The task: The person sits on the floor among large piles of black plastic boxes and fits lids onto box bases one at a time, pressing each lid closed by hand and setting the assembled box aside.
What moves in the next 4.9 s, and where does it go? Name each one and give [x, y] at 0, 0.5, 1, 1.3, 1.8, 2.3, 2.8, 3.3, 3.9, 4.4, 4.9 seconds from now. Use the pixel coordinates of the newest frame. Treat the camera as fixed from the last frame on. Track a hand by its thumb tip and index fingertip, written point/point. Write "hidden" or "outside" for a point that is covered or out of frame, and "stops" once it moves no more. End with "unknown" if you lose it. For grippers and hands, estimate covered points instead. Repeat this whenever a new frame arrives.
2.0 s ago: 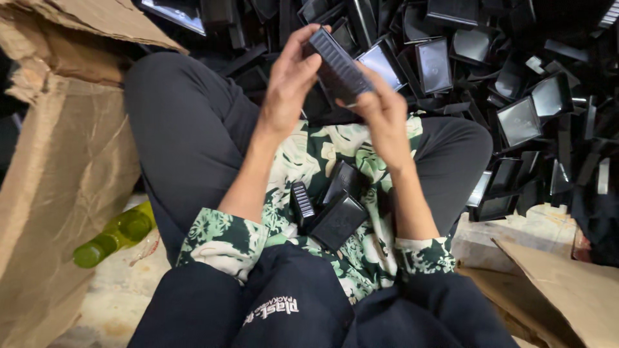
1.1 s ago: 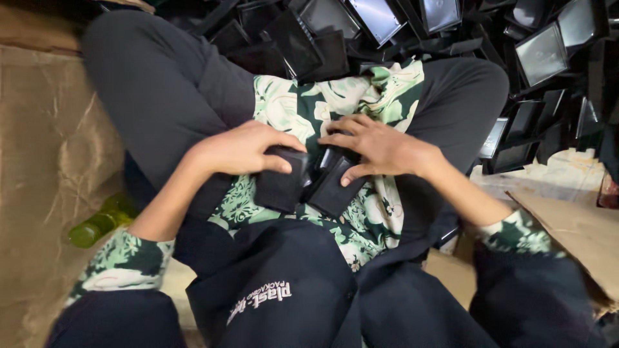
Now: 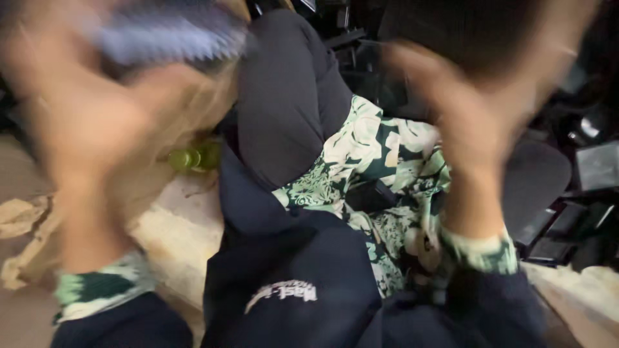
black plastic box base: hidden hidden hidden hidden [402, 62] [376, 115] [387, 109] [369, 102] [377, 97] [380, 95] [428, 81]
black plastic box lid: hidden hidden hidden hidden [437, 54] [417, 68] [399, 79] [387, 92] [405, 88] [384, 98] [418, 99]
left hand: [196, 100]/[167, 26] [179, 88]/[165, 75] [170, 68]/[165, 61] [255, 94]/[250, 89] [353, 76]/[347, 43] [344, 75]/[377, 73] [371, 73]/[390, 72] [341, 71]/[371, 76] [348, 68]/[377, 70] [352, 75]/[379, 80] [396, 83]/[400, 75]
right hand: [417, 71]/[422, 33] [369, 189]/[375, 171] [360, 87]/[363, 67] [373, 86]/[379, 64] [423, 80]/[420, 79] [427, 63]/[434, 44] [402, 82]/[396, 91] [376, 114]/[381, 81] [393, 113]/[403, 83] [370, 117]/[381, 86] [420, 111]/[436, 96]

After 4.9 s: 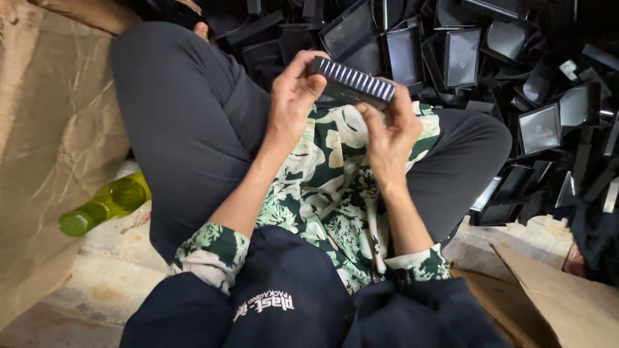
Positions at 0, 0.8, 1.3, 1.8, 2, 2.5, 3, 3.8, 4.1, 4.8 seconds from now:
black plastic box base: [352, 85] [327, 196] stops
black plastic box base: hidden hidden hidden hidden hidden [298, 96] [302, 93] [297, 109] [345, 88] [309, 205]
black plastic box lid: hidden hidden hidden hidden hidden [368, 0] [373, 8] [308, 103] [342, 94] hidden
black plastic box half: hidden hidden [355, 28] [348, 123] [348, 123] [348, 123] [348, 123] [348, 123] [348, 123] [349, 106]
left hand: [324, 79]/[330, 65] [348, 133]/[349, 136] [348, 138]/[349, 137] [335, 107]/[336, 91] [314, 78]/[302, 47] [282, 64]/[286, 38] [263, 57]/[300, 44] [271, 60]/[295, 59] [306, 84]/[321, 64] [334, 167]/[331, 160]

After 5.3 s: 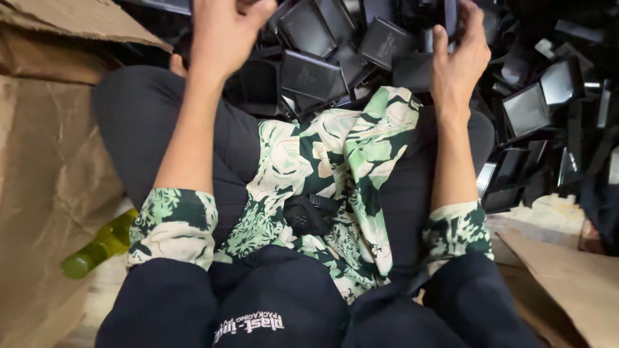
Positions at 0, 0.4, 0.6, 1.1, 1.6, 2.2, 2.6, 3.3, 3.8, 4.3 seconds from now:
black plastic box base: hidden hidden hidden outside [327, 37] [278, 43] [305, 56] [332, 33] [337, 188] [348, 186]
black plastic box lid: hidden hidden hidden hidden hidden [330, 68] [315, 51] [331, 39] hidden hidden
left hand: [268, 6]/[254, 4] [309, 42]/[301, 35] [311, 38]/[301, 33] [310, 36]/[302, 28] [333, 53]/outside [248, 1]/outside [288, 19]/[308, 19] [288, 14]/[306, 1] [366, 164]/[368, 154] [313, 34]/[306, 18]

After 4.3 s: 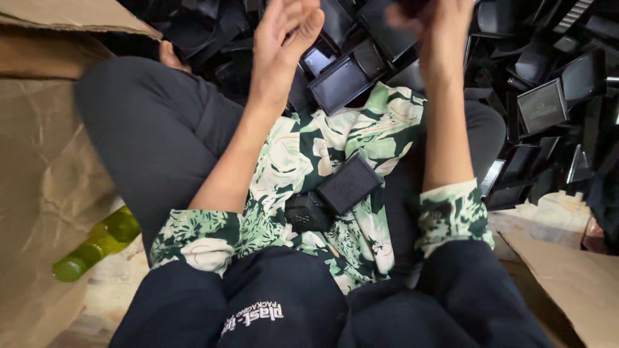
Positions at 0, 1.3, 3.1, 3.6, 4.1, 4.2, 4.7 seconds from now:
black plastic box base: hidden [309, 43] [325, 176] stops
black plastic box base: hidden hidden hidden hidden hidden [331, 30] [331, 48]
left hand: [318, 21]/[311, 1] outside [352, 100]/[361, 102] [351, 87]/[356, 83] [309, 19]/[321, 4] [291, 11]/outside [309, 8]/outside

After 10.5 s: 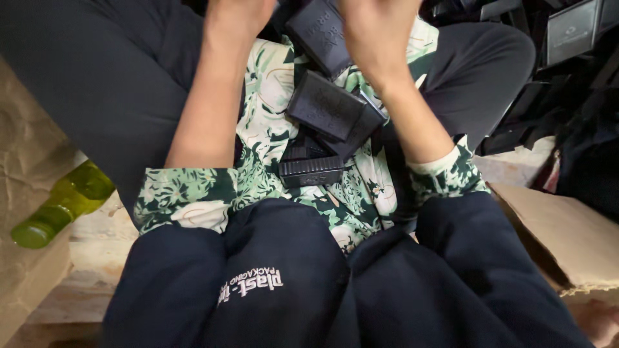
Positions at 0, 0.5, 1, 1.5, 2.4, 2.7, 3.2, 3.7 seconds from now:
closed black plastic box: [321, 35] [321, 35] [321, 35] [321, 35] [321, 35] [321, 35] [321, 35] [307, 52]
black plastic box base: hidden outside [298, 10] outside outside outside [311, 110] [322, 178]

